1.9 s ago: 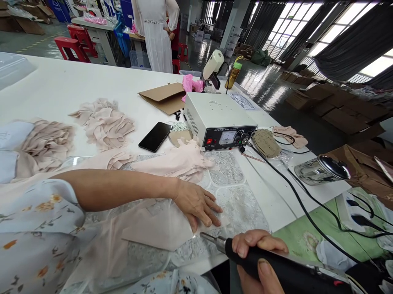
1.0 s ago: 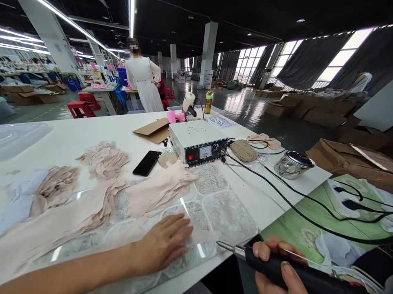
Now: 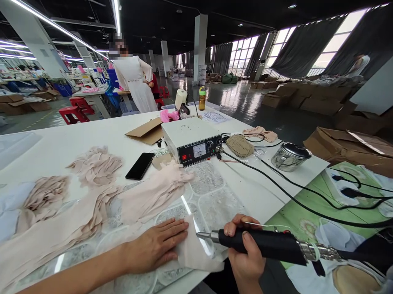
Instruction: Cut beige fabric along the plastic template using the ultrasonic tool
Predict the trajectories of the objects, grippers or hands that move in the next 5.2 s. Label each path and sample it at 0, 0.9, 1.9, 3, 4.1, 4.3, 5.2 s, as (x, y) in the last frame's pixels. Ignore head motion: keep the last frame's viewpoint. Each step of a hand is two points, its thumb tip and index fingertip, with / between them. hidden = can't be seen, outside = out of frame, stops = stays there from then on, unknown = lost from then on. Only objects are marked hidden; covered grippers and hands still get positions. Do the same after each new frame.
black handheld ultrasonic cutter: (270, 244) (266, 235) (245, 224) (241, 223) (242, 221) (237, 218) (236, 216)
left hand: (177, 257)/(191, 234) (177, 256)/(191, 234) (178, 247)/(193, 225) stops
right hand: (247, 231)/(243, 223) (245, 224)/(240, 217) (231, 217)/(226, 209) (230, 218)/(228, 214) (236, 212)/(236, 209) (231, 210)/(231, 205) (229, 209)/(229, 208)

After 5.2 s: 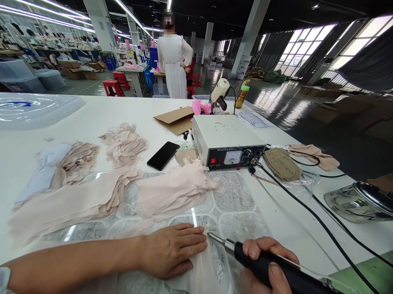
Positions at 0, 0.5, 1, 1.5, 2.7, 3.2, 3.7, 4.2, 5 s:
black handheld ultrasonic cutter: (286, 276) (299, 287) outside outside outside outside outside outside outside
left hand: (192, 267)/(211, 247) (192, 267)/(211, 248) (192, 262)/(215, 248) (193, 263)/(213, 252) (195, 267)/(213, 257) (197, 267)/(214, 258) (196, 266)/(214, 260) (196, 267)/(212, 259) (197, 277)/(208, 257)
right hand: (274, 259)/(274, 256) (279, 264)/(279, 259) (295, 289)/(285, 278) (300, 281)/(295, 270) (283, 262)/(280, 254) (287, 270)/(283, 265) (302, 289)/(293, 279) (293, 284)/(288, 280) outside

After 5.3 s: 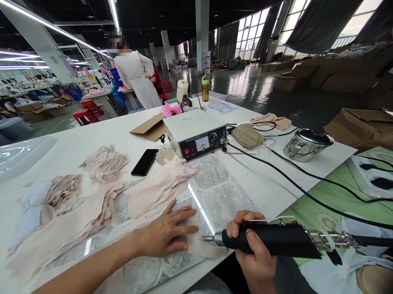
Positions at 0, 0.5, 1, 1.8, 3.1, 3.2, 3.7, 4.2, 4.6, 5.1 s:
black handheld ultrasonic cutter: (279, 240) (278, 238) (264, 227) (264, 224) (266, 233) (266, 233) (276, 238) (290, 248) (285, 248) (293, 255)
single sheer beige fabric strip: (134, 229) (133, 231) (134, 229) (133, 230) (133, 234) stops
left hand: (188, 249)/(198, 231) (188, 252)/(198, 233) (188, 255)/(198, 231) (188, 255)/(199, 232) (191, 260)/(203, 235) (191, 260)/(203, 234) (190, 259)/(203, 234) (186, 257)/(196, 234) (183, 249)/(194, 233) (187, 256)/(197, 241)
right hand: (251, 228)/(247, 223) (253, 226)/(249, 221) (234, 212)/(235, 208) (234, 210)/(235, 206) (241, 221)/(241, 217) (241, 221)/(241, 218) (245, 223)/(246, 219) (263, 235)/(260, 228) (258, 233)/(255, 229) (265, 242)/(260, 234)

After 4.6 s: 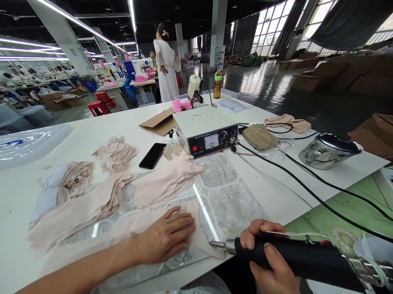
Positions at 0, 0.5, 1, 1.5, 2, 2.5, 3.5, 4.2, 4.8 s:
black handheld ultrasonic cutter: (298, 258) (307, 268) (308, 280) (305, 278) (309, 282) (302, 280) (296, 278) (299, 279) (272, 243)
clear plastic template: (166, 245) (163, 251) (164, 250) (162, 249) stops
left hand: (186, 243)/(197, 229) (189, 251)/(200, 237) (190, 252)/(202, 240) (192, 258)/(204, 243) (194, 259)/(205, 245) (195, 260)/(207, 244) (197, 258)/(207, 245) (196, 256)/(204, 240) (196, 262)/(203, 244)
right hand: (267, 239)/(264, 234) (275, 249)/(270, 240) (273, 257)/(269, 248) (274, 259)/(271, 248) (278, 266)/(274, 253) (269, 260)/(268, 250) (260, 253)/(259, 246) (261, 249)/(261, 245) (241, 220)/(242, 215)

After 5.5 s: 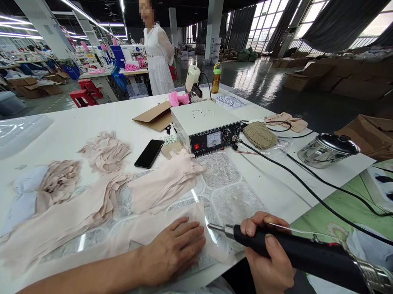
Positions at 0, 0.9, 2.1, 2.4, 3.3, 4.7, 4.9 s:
single sheer beige fabric strip: (135, 229) (146, 241) (141, 231) (141, 231) (141, 226) (139, 230) (139, 230)
left hand: (197, 256)/(205, 243) (201, 215)/(200, 221) (195, 235)/(197, 244) (191, 236)/(191, 244) (194, 235)/(205, 230) (195, 240)/(207, 239) (194, 240)/(206, 239)
right hand: (267, 232)/(267, 223) (229, 247)/(221, 239) (202, 235)/(201, 244) (204, 238)/(207, 249) (219, 249)/(212, 245) (276, 246)/(287, 220) (289, 239)/(284, 221)

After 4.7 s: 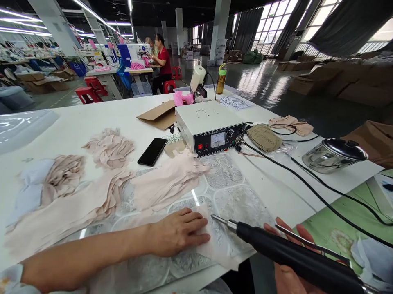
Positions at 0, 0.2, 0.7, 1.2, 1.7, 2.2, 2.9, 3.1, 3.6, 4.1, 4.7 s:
black handheld ultrasonic cutter: (295, 256) (297, 257) (293, 260) (269, 209) (290, 233) (281, 224) (280, 225) (281, 225) (324, 293) outside outside
left hand: (197, 239)/(208, 238) (196, 240)/(208, 238) (197, 240)/(208, 239) (197, 239)/(208, 239) (198, 239)/(208, 238) (198, 240)/(208, 239) (197, 238)/(207, 238) (197, 237)/(207, 238) (196, 243)/(208, 241) (198, 261)/(211, 254) (200, 262)/(212, 258)
right hand: (279, 250)/(291, 224) (293, 242)/(288, 225) (308, 254)/(286, 233) (227, 211)/(233, 189) (254, 218)/(249, 206) (245, 215)/(244, 209) (243, 213)/(244, 210) (242, 212)/(243, 211) (281, 266)/(277, 259) (281, 276)/(280, 267) (287, 280)/(283, 270)

